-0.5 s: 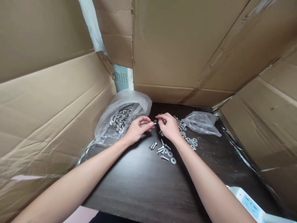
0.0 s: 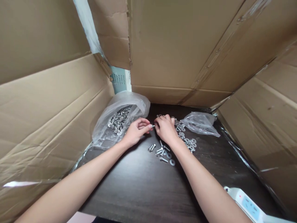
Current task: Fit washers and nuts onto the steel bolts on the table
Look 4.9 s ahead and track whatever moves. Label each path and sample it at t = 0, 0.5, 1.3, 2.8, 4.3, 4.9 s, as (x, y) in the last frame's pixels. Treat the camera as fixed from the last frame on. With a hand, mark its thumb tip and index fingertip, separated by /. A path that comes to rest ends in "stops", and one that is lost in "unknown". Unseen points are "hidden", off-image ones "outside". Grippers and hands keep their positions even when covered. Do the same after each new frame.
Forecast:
steel bolt: (152, 126) (156, 130) stops
small steel nut: (156, 125) (158, 130) (158, 132) (157, 131) stops
left hand: (154, 127)/(149, 124) (156, 131)/(151, 127) (158, 133)/(151, 130) (156, 131)/(148, 129) stops
right hand: (157, 124)/(154, 124) (160, 130)/(155, 129) (160, 129)/(160, 137) (162, 137)/(156, 131) (162, 136)/(156, 131) (162, 136)/(156, 134)

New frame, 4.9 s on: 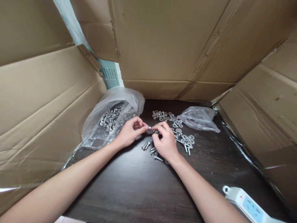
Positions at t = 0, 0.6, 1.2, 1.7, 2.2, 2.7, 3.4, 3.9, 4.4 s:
left hand: (149, 128)/(140, 127) (149, 128)/(140, 127) (150, 129)/(140, 127) (152, 135)/(150, 130) (152, 136)/(154, 131) (152, 135)/(153, 132) (151, 135)/(153, 130) (151, 134)/(153, 130) (150, 132)/(151, 129)
right hand: (156, 133)/(150, 131) (157, 133)/(149, 125) (153, 130)/(149, 129) (154, 131)/(155, 136) (155, 132)/(156, 136) (154, 132)/(155, 137) (155, 129)/(156, 138) (154, 128)/(154, 136) (153, 131)/(152, 134)

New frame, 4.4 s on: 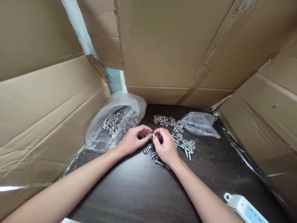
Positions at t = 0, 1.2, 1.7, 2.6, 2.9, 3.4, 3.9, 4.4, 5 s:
right hand: (155, 135)/(154, 138) (157, 138)/(157, 143) (156, 137)/(154, 138) (155, 135)/(153, 137) (156, 132)/(157, 144) (154, 136)/(154, 139) (154, 132)/(156, 143) stops

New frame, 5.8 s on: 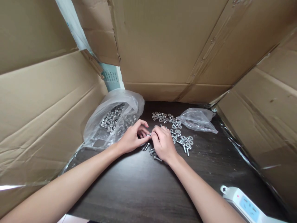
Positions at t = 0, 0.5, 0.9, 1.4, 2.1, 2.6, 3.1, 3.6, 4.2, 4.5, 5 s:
left hand: (151, 137)/(147, 128) (150, 138)/(146, 132) (151, 140)/(148, 135) (150, 139)/(145, 135) (151, 139)/(145, 135) (151, 139)/(145, 136) (151, 139)/(145, 135) (150, 139)/(146, 136) (149, 139)/(146, 133) (149, 139)/(147, 134) (150, 136)/(150, 133)

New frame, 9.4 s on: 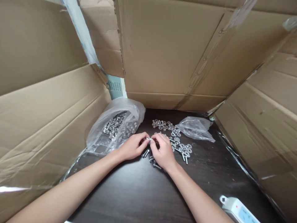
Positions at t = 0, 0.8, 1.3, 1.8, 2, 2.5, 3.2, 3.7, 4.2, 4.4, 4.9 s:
right hand: (152, 140)/(151, 143) (156, 142)/(149, 141) (155, 141)/(150, 136) (155, 142)/(150, 139) (155, 143)/(151, 138) (155, 143)/(150, 138) (157, 142)/(150, 131) (155, 141)/(150, 139) (154, 141)/(150, 139) (154, 141)/(151, 143) (153, 138)/(151, 141)

